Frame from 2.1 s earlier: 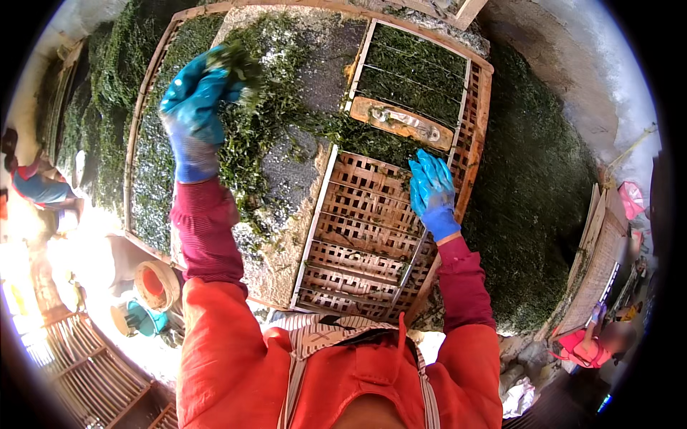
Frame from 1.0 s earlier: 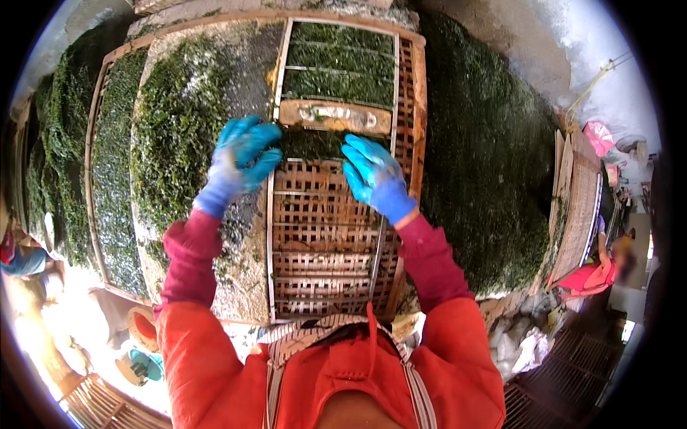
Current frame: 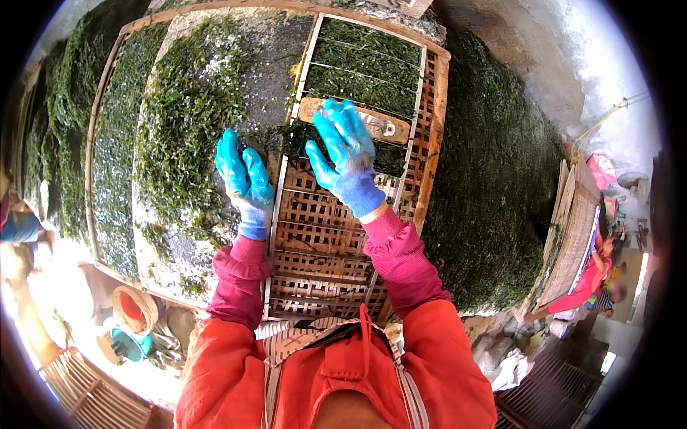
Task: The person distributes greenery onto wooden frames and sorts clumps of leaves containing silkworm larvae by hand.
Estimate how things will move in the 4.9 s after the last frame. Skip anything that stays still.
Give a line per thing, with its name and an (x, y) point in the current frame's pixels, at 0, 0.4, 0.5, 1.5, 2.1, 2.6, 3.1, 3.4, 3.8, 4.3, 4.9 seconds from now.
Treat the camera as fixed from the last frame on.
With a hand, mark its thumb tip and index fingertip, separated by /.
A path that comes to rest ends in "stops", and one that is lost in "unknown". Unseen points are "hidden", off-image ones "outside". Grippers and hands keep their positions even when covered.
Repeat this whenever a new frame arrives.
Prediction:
wooden press board with metal handle: (357, 121) (357, 121) (357, 121) (357, 121) (357, 121) (365, 118) (354, 150) stops
bunch of stringy green leaves: hidden hidden hidden hidden hidden hidden hidden hidden hidden (485, 167) (472, 160)
left hand: (246, 153)/(229, 134) (262, 153)/(244, 132) (262, 154)/(245, 133) (325, 160)/(329, 135) (307, 152)/(306, 130) (344, 124)/(345, 103) (335, 140)/(335, 134) (335, 106)/(333, 82) (381, 140)/(394, 116) (464, 179)/(482, 180) (465, 164)/(468, 153)
right hand: (310, 146)/(317, 119) (365, 141)/(363, 134) (359, 144)/(357, 132) (343, 158)/(360, 109) (324, 175)/(316, 147) (374, 175)/(376, 159) (407, 137)/(416, 122) (346, 127)/(355, 106) (422, 217)/(436, 204) (425, 271)/(432, 258) (438, 266)/(454, 253)

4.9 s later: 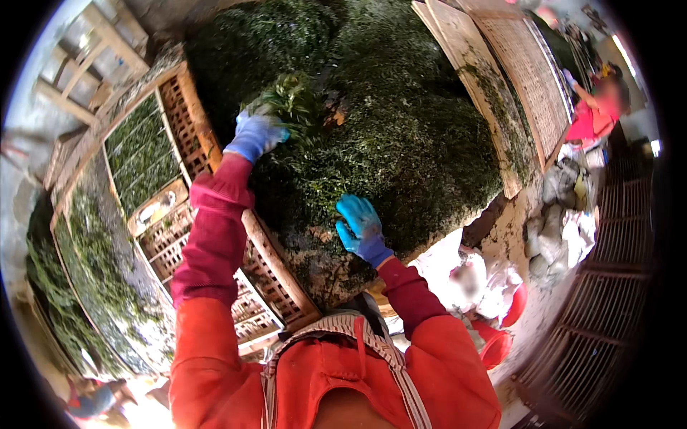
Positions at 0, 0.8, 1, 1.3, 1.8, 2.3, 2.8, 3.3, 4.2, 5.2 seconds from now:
bunch of stringy green leaves: (288, 104) (309, 5) (377, 55) (315, 99) (290, 142) (253, 269) (167, 233) (184, 222) (188, 215) (125, 256)
left hand: (279, 116)/(278, 104) (311, 166)/(299, 133) (303, 142)/(303, 122) (288, 98)/(296, 78) (261, 145)/(261, 138) (218, 263)/(240, 232) (129, 245)/(112, 236) (163, 231)/(142, 212) (175, 245)/(169, 226) (180, 255)/(175, 243)
right hand: (342, 222)/(344, 199) outside (391, 77)/(377, 78) (359, 122)/(352, 110) (321, 142)/(314, 143) (271, 289)/(269, 283) (197, 215)/(202, 215) (239, 176)/(225, 160) (403, 236)/(422, 214) (196, 210)/(161, 214)

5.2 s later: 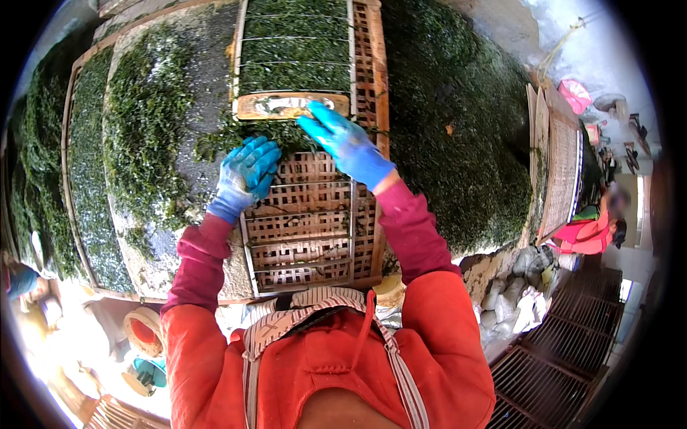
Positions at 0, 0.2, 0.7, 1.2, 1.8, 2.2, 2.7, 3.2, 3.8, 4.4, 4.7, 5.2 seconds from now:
left hand: (271, 169)/(277, 153) (284, 153)/(267, 134) (257, 141)/(253, 122) (234, 156)/(220, 121) (200, 112)/(198, 75) (249, 160)/(244, 133) (347, 168)/(346, 142) (305, 173)/(308, 152) (323, 171)/(324, 140) (269, 156)/(252, 128) (287, 173)/(288, 140) (215, 159)/(192, 134)
right hand: (339, 134)/(309, 115) (367, 136)/(372, 112) (341, 144)/(337, 128) (323, 161)/(318, 141) (273, 163)/(267, 148) (294, 160)/(292, 139) (362, 144)/(360, 125) (352, 151)/(342, 135) (331, 165)/(317, 143) (375, 136)/(368, 117) (309, 175)/(304, 147) (298, 160)/(283, 132)

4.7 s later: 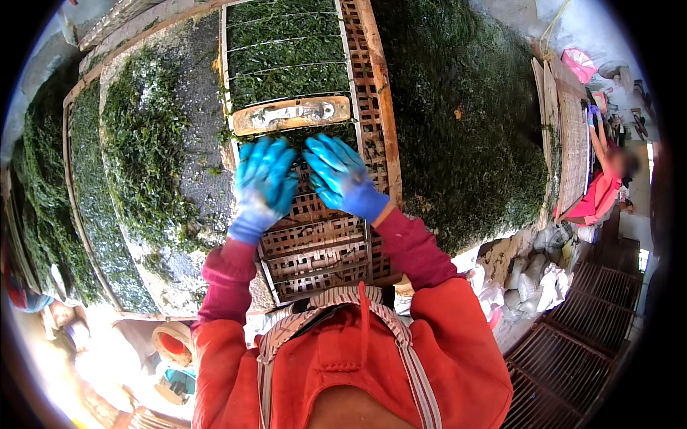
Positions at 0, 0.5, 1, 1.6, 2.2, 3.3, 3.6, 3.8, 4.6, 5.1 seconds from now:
wooden press board with metal handle: (291, 115) (291, 115) (291, 115) (291, 115) (290, 106) (298, 147) stops
bunch of stringy green leaves: hidden hidden hidden hidden hidden hidden hidden (413, 99) (505, 92) (571, 72)
left hand: (294, 183)/(291, 149) (219, 179)/(191, 158) (264, 180)/(254, 154) (169, 160)/(157, 141) (272, 107)/(266, 103) (411, 164)/(427, 121) (421, 108)/(429, 90) (426, 126)/(426, 122) (484, 63)/(489, 71) (433, 154)/(430, 124)
right hand: (317, 181)/(309, 154) (304, 168)/(284, 143) (284, 177)/(267, 163) (320, 157)/(316, 133) (364, 139)/(357, 123) (409, 192)/(412, 176) (417, 216)/(421, 202) (419, 214)/(423, 200) (481, 126)/(479, 111) (585, 94)/(573, 70)

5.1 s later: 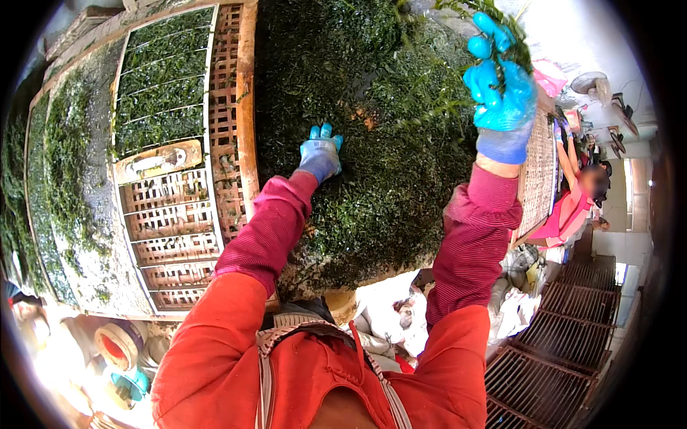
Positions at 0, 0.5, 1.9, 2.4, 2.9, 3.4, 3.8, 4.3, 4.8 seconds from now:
bunch of stringy green leaves: (488, 38) (394, 109) (130, 190) (184, 181) (162, 188) (179, 186) stops
left hand: (337, 171)/(338, 138) (345, 122)/(347, 107) (101, 199)/(99, 179) (156, 180)/(127, 145) (145, 199)/(146, 177) (163, 206)/(162, 183) (157, 205)/(153, 181) (162, 212)/(161, 193) (149, 231)/(144, 212)
right hand: (506, 55)/(482, 25) (410, 165)/(412, 145) (168, 187)/(169, 192) (232, 170)/(232, 155) (188, 202)/(176, 188) (222, 215)/(208, 200) (349, 239)/(366, 231) (368, 248)/(383, 220) (233, 188)/(213, 165)

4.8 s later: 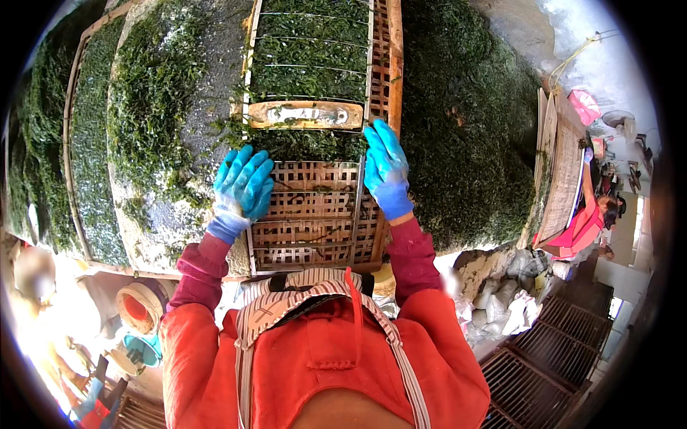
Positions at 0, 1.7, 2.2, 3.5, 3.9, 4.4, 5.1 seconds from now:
left hand: (270, 183)/(274, 163) (313, 174)/(310, 150) (181, 178)/(174, 167) (314, 170)/(325, 150) (241, 168)/(244, 142) (290, 169)/(287, 144) (121, 145)/(119, 135)
right hand: (373, 155)/(366, 131) (355, 167)/(351, 151) (342, 160)/(328, 149) (281, 177)/(278, 164) (274, 169)/(269, 150) (337, 166)/(338, 138) (343, 164)/(337, 144)

